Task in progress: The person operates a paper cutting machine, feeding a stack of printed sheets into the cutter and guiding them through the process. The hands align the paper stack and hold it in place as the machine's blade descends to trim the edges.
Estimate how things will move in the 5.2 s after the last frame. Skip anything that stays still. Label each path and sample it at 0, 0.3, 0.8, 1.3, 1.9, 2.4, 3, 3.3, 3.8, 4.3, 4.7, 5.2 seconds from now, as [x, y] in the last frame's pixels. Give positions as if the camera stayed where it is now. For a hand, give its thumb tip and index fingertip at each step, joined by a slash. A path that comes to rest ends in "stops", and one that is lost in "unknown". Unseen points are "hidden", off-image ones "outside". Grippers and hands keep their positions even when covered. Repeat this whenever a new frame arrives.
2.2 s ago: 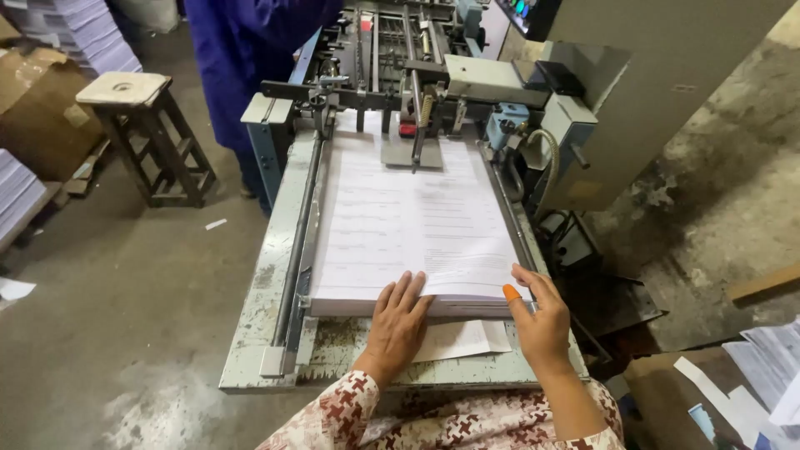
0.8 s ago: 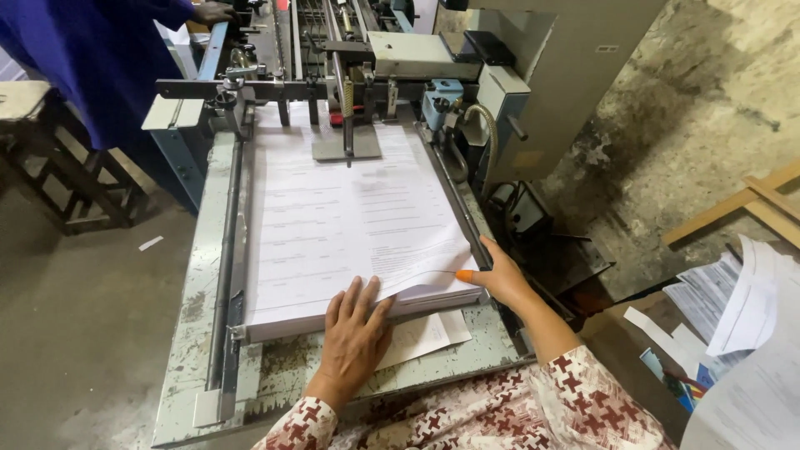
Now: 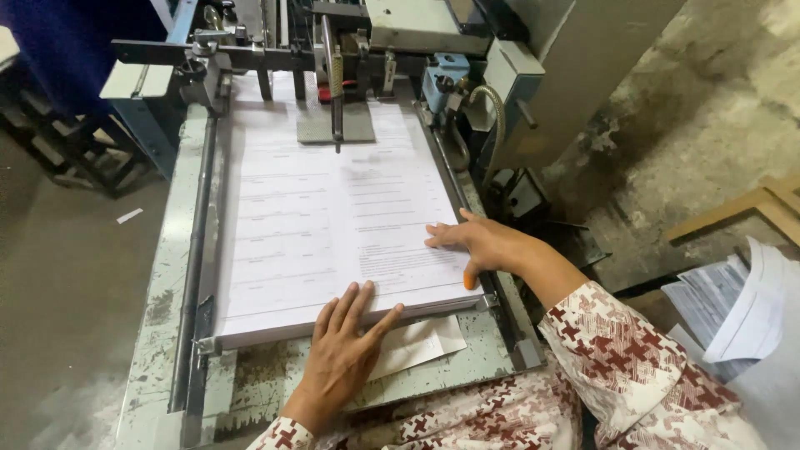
left hand: [377, 339]/[398, 306] [382, 341]/[399, 308] [385, 338]/[393, 303] [388, 345]/[402, 309] [391, 350]/[398, 306] [387, 346]/[400, 308] [390, 345]/[405, 307] [388, 344]/[404, 306] [394, 347]/[407, 308] [389, 344]/[410, 309] stops
right hand: [475, 288]/[428, 239] [464, 282]/[428, 244] [475, 288]/[427, 241] [467, 279]/[429, 243] [481, 293]/[433, 240] [475, 285]/[436, 238] [475, 286]/[436, 240] [483, 291]/[441, 243] [475, 283]/[441, 246] [477, 286]/[443, 245] stops

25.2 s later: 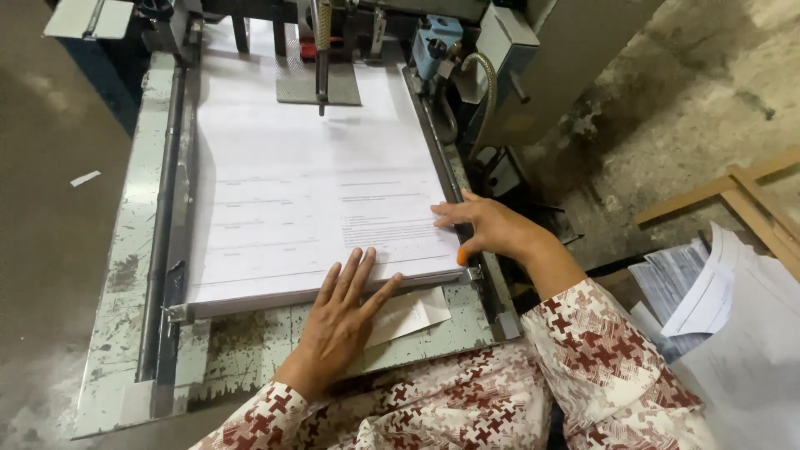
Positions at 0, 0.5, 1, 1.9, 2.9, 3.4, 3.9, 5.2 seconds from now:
right hand: [464, 265]/[435, 226] [458, 257]/[436, 224] [460, 254]/[437, 230] [452, 242]/[439, 229] [462, 264]/[433, 223] [464, 263]/[434, 222] [465, 263]/[434, 227] [455, 254]/[433, 222]

